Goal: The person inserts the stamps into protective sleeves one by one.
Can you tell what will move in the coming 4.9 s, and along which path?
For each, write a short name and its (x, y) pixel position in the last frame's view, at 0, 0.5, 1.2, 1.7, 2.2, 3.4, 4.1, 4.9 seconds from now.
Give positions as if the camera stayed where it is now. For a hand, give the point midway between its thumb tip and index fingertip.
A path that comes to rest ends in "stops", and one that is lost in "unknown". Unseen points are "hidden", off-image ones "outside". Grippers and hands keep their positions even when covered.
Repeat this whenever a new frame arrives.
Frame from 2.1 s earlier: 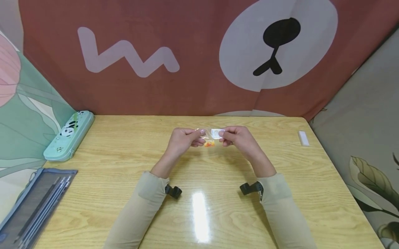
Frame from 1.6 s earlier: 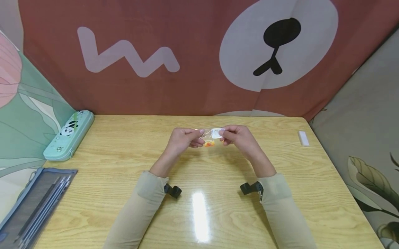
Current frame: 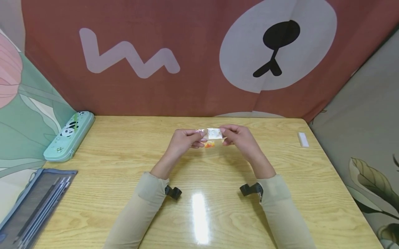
right hand: (221, 130) (221, 131) (219, 131) (220, 131) (216, 133) (217, 134) (217, 136) (216, 138)

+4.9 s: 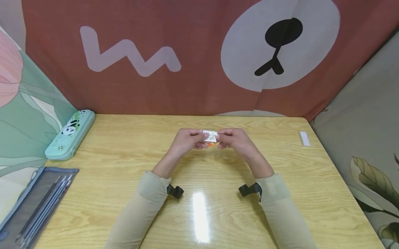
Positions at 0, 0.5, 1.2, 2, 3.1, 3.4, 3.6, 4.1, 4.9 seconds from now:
white stamp: (210, 136) (208, 135) (203, 130) (185, 136) (185, 139) (185, 139) hidden hidden hidden
clear plastic sleeve: (210, 136) (208, 136) (203, 130) (185, 136) (185, 139) (185, 139) hidden hidden hidden
left hand: (210, 136) (210, 135) (202, 130) (182, 134) (191, 124) (197, 125) (200, 125) (205, 128) (207, 132)
right hand: (217, 136) (216, 136) (210, 130) (217, 129) (221, 130) unknown

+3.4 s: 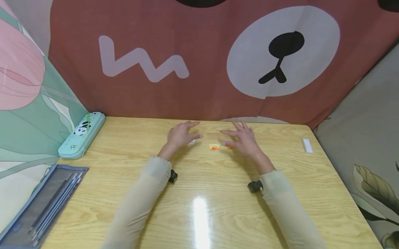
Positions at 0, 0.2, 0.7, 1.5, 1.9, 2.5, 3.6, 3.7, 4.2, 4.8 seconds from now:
orange and yellow stamp: (214, 147) (214, 147) (214, 147) (214, 147) (214, 147) (219, 138) (225, 134) (225, 136) (224, 134) (226, 129)
clear plastic sleeve: hidden hidden hidden (212, 138) (213, 137) (213, 129) (209, 136) (209, 137) (211, 134) (213, 129)
left hand: (202, 128) (205, 129) (210, 132) (212, 136) (212, 136) (210, 131) (210, 136) (210, 136) (211, 135) (212, 131)

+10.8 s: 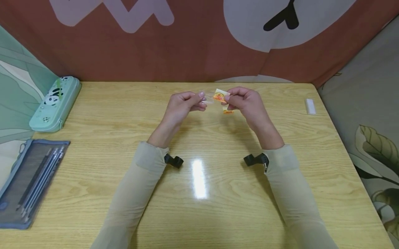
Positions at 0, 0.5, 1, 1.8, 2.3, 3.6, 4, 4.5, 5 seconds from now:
orange and yellow stamp: (221, 96) (218, 102) (213, 101) (211, 103) (210, 103) (202, 104) (201, 108) hidden hidden
clear plastic sleeve: (207, 98) (206, 100) (210, 102) (211, 103) (209, 103) (202, 104) (201, 108) hidden hidden
left hand: (206, 96) (208, 98) (210, 100) (210, 102) (209, 99) (204, 103) (204, 106) (215, 100) (227, 97)
right hand: (227, 96) (224, 101) (222, 99) (218, 103) (218, 102) (229, 99) (235, 101) (237, 107) (236, 108)

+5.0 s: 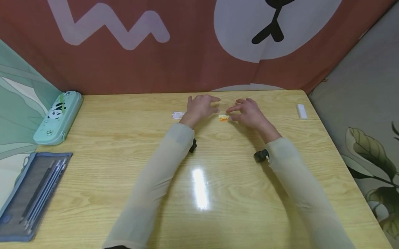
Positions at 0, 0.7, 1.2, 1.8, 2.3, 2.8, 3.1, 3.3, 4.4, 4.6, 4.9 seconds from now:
orange and yellow stamp: (223, 118) (224, 118) (225, 118) (228, 113) (225, 108) (222, 109) stops
clear plastic sleeve: hidden hidden (221, 107) (221, 107) (209, 106) (203, 109) (206, 112) (208, 112) stops
left hand: (222, 105) (223, 106) (222, 107) (220, 107) (210, 105) (203, 109) (205, 109) (206, 111) stops

